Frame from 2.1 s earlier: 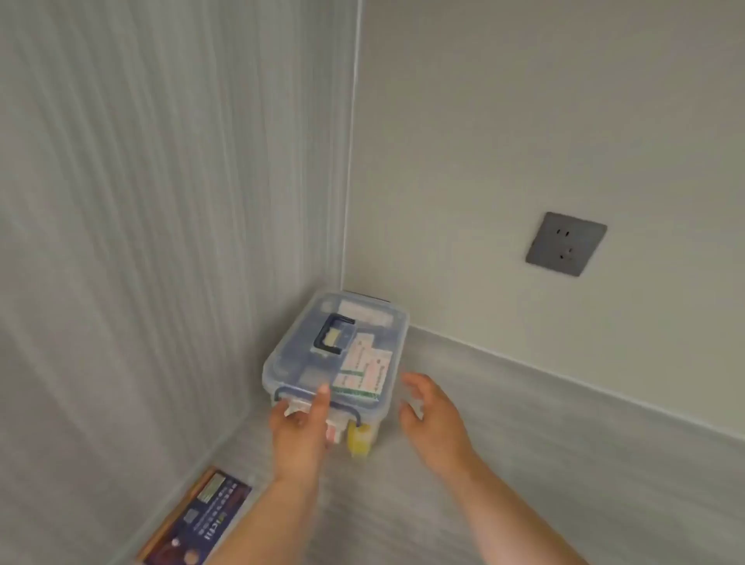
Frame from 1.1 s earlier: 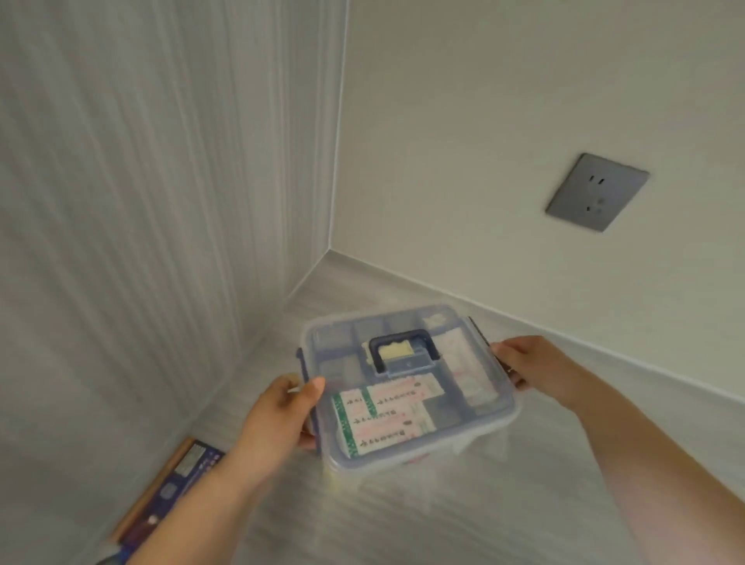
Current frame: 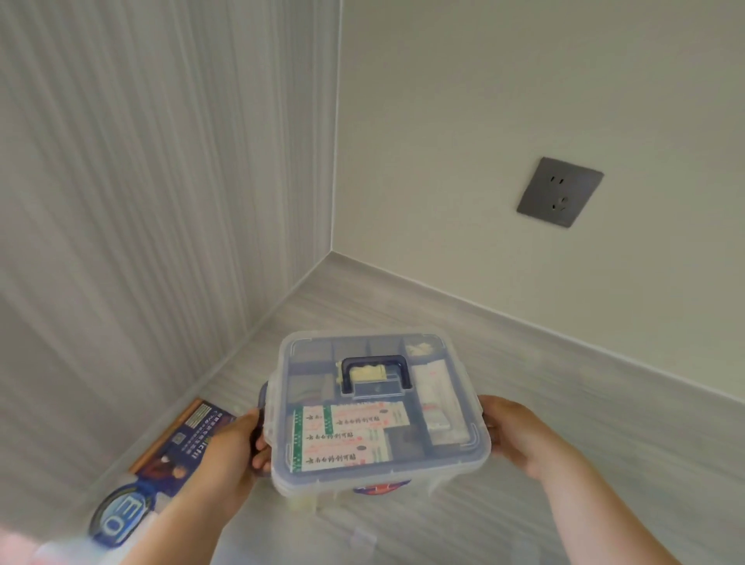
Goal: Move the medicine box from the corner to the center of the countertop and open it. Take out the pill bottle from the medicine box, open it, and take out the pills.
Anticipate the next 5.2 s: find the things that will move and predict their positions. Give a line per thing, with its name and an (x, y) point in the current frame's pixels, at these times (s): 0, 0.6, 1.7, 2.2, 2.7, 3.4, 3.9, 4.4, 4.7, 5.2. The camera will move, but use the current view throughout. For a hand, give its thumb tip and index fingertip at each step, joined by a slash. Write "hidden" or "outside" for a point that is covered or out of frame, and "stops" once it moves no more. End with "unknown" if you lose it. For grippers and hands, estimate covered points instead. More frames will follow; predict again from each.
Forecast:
clear plastic medicine box: (376, 429) (374, 426) (374, 426) (374, 426) (332, 469) (320, 481) stops
clear lid with blue handle: (376, 400) (377, 398) (391, 307) (395, 320) (399, 326) stops
blue compartment tray with bandages: (376, 407) (374, 405) (374, 405) (374, 405) (330, 445) (323, 446) (416, 355) (536, 422) (507, 451) (508, 455)
left hand: (260, 411)/(261, 439) (262, 405)/(276, 390) (300, 344)/(311, 328) (290, 349)/(305, 336) (227, 411)/(229, 400) (247, 420)/(237, 439) (311, 363)/(274, 297) (430, 503)/(436, 450) (413, 520)/(415, 487) (432, 480)/(412, 488)
right hand: (471, 402)/(454, 401) (380, 354)/(378, 345) (405, 294)/(402, 292) (401, 312)/(401, 295) (375, 387)/(360, 360) (359, 361)/(351, 354) (461, 317)/(455, 310) (596, 416)/(592, 409) (561, 441)/(555, 438) (571, 432)/(565, 420)

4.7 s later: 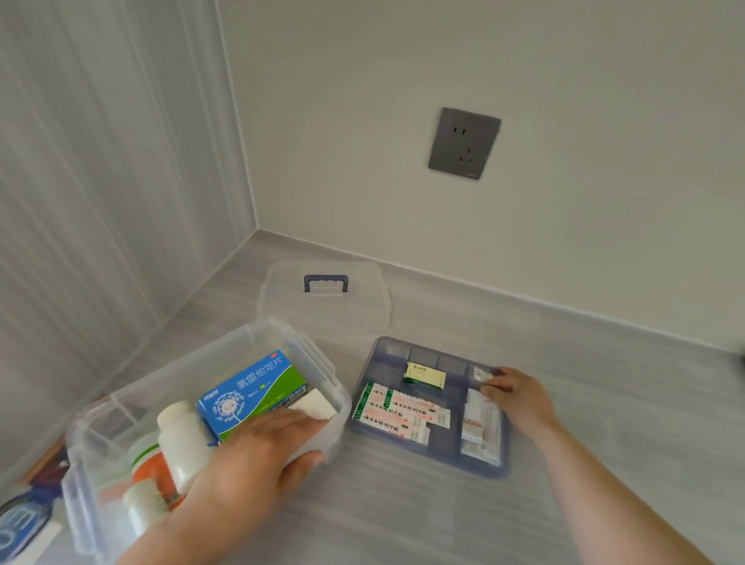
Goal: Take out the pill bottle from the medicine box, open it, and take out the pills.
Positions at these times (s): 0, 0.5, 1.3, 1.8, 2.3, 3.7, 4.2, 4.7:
blue and green loratadine carton: (253, 394) (253, 394) (262, 381) (209, 380) (362, 507) (416, 522) (399, 560) (480, 545)
left hand: (311, 481)/(318, 449) (306, 439)/(309, 450) (253, 420)/(238, 344) (205, 459)/(153, 353) outside/(353, 469) (387, 527)/(398, 519) outside/(392, 564) outside/(470, 562)
right hand: (480, 387)/(477, 385) (485, 376)/(481, 366) (309, 368)/(310, 333) (308, 359)/(312, 329) (463, 420)/(460, 402) (462, 524)/(464, 526) (475, 547)/outside (593, 558)/outside

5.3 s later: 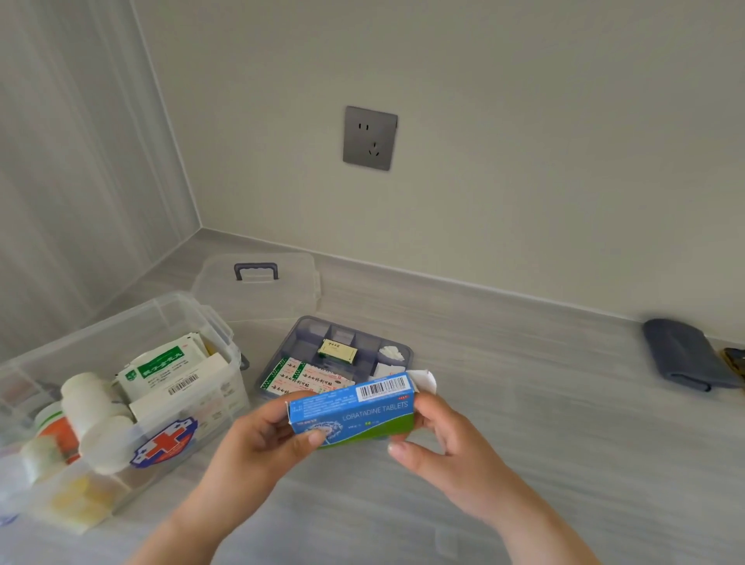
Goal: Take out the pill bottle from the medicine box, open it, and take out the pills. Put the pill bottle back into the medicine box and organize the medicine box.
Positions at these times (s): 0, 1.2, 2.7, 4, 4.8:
blue and green loratadine carton: (353, 412) (370, 400) (342, 417) (383, 493) (350, 477)
silver pill blister pack: hidden hidden (411, 381) (530, 539) (530, 532)
left hand: (320, 437)/(330, 414) (374, 428)/(362, 329) (329, 470)/(312, 402) (359, 546)/(361, 474) (325, 546)/(322, 470)
right hand: (383, 444)/(373, 412) (383, 421)/(371, 408) (435, 382)/(435, 389) outside (409, 458)/(386, 444)

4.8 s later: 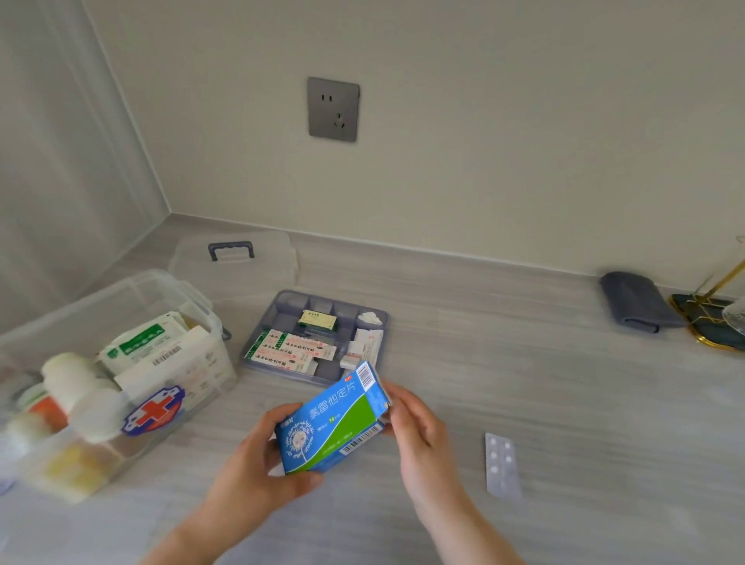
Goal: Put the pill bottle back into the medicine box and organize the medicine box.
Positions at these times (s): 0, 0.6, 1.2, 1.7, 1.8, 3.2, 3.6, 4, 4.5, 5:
blue and green loratadine carton: (333, 421) (299, 373) (305, 374) (314, 383) (315, 384) (303, 381) (312, 381) (304, 386) (283, 356) (98, 331)
left hand: (314, 485)/(307, 417) (284, 424)/(286, 371) (294, 416)/(293, 365) (311, 416)/(297, 374) (306, 404)/(299, 379) (306, 381)/(303, 372) (315, 390)/(310, 372) (290, 407)/(294, 385) (283, 420)/(265, 329) (94, 354)/(55, 304)
right hand: (386, 399)/(364, 387) (345, 354)/(337, 342) (356, 363)/(334, 343) (348, 360)/(339, 341) (347, 359)/(336, 343) (334, 368)/(325, 370) (326, 360)/(335, 342) (323, 387)/(322, 353) (311, 355)/(309, 339) (192, 322)/(175, 305)

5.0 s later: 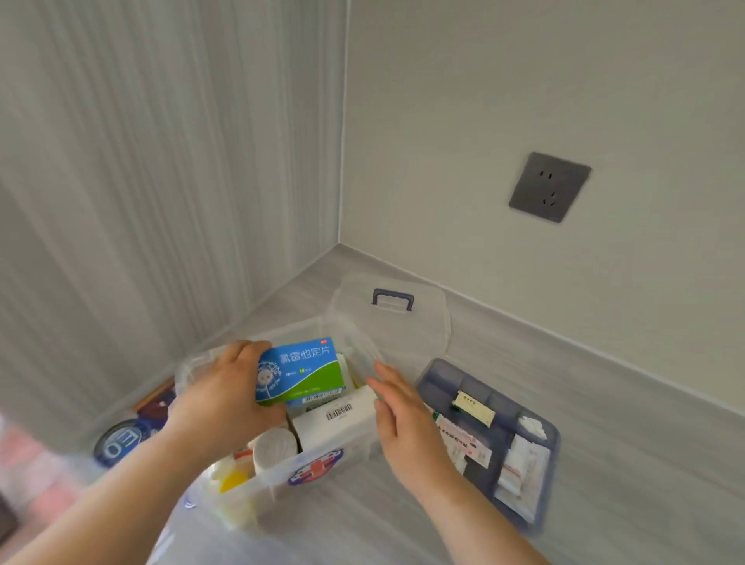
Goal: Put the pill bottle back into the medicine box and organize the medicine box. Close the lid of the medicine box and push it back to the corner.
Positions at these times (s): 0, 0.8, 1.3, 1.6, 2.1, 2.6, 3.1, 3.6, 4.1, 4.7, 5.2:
clear lid with blue handle: (390, 315) (390, 315) (390, 315) (390, 315) (390, 315) (390, 315) (390, 315) (390, 315) (390, 315) (388, 302) (414, 329)
blue compartment tray with bandages: (480, 439) (480, 439) (480, 439) (477, 438) (497, 444) (457, 388) (289, 377) (288, 384) (293, 363) stops
blue and green loratadine carton: (296, 372) (316, 374) (315, 373) (315, 373) (315, 373) (315, 373) (315, 373) hidden hidden hidden hidden
left hand: (290, 396)/(271, 335) (319, 391)/(292, 339) (488, 467)/(496, 457) (425, 405)/(417, 379) (424, 416)/(437, 396) (350, 390)/(346, 343) (186, 411)/(183, 373) (186, 417)/(183, 384) (203, 426)/(180, 390) (215, 387)/(202, 352) (220, 380)/(210, 342)
right hand: (376, 390)/(362, 364) (368, 399)/(369, 357) (494, 442)/(504, 415) (495, 439)/(492, 432) (574, 467)/(561, 442) (542, 375)/(537, 351) (367, 344)/(350, 321) (372, 352)/(353, 328) (369, 356)/(353, 330) (392, 306)/(390, 280) (421, 308)/(409, 308)

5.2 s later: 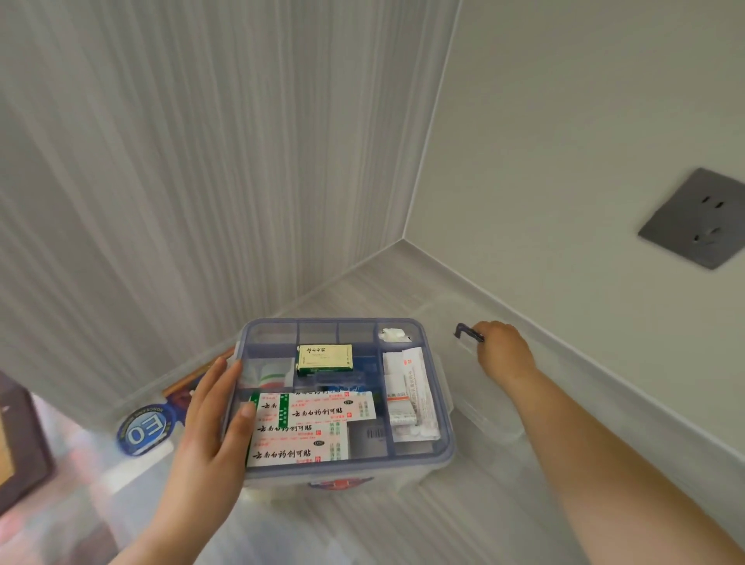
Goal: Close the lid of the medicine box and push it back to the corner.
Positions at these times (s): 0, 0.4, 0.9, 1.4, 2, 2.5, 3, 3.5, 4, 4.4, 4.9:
clear plastic medicine box: (341, 417) (341, 417) (341, 417) (341, 417) (341, 417) (341, 417) (341, 417) (341, 417) (341, 417) (340, 416) (351, 372)
clear lid with blue handle: (477, 363) (556, 358) (346, 373) (334, 387) (329, 384) (326, 390) (333, 384) (331, 389) (334, 391) (334, 390) (350, 347)
blue compartment tray with bandages: (340, 393) (340, 393) (340, 393) (340, 393) (340, 393) (340, 393) (340, 393) (340, 393) (340, 393) (337, 393) (351, 353)
left hand: (248, 400)/(245, 353) (252, 396)/(244, 350) (202, 403)/(240, 403) (214, 388)/(240, 379) (211, 395)/(229, 391) (229, 393)/(232, 365) (246, 392)/(227, 356) (252, 390)/(233, 342) (299, 426)/(290, 370) (318, 517)/(305, 419) (381, 414)/(346, 341)
right hand: (492, 343)/(476, 337) (589, 327)/(567, 313) (369, 345)/(348, 332) (347, 365)/(318, 352) (341, 344)/(316, 348) (320, 373)/(307, 351) (336, 345)/(336, 309) (352, 344)/(363, 297) (425, 380)/(445, 370) (431, 380)/(448, 348) (428, 348)/(445, 321)

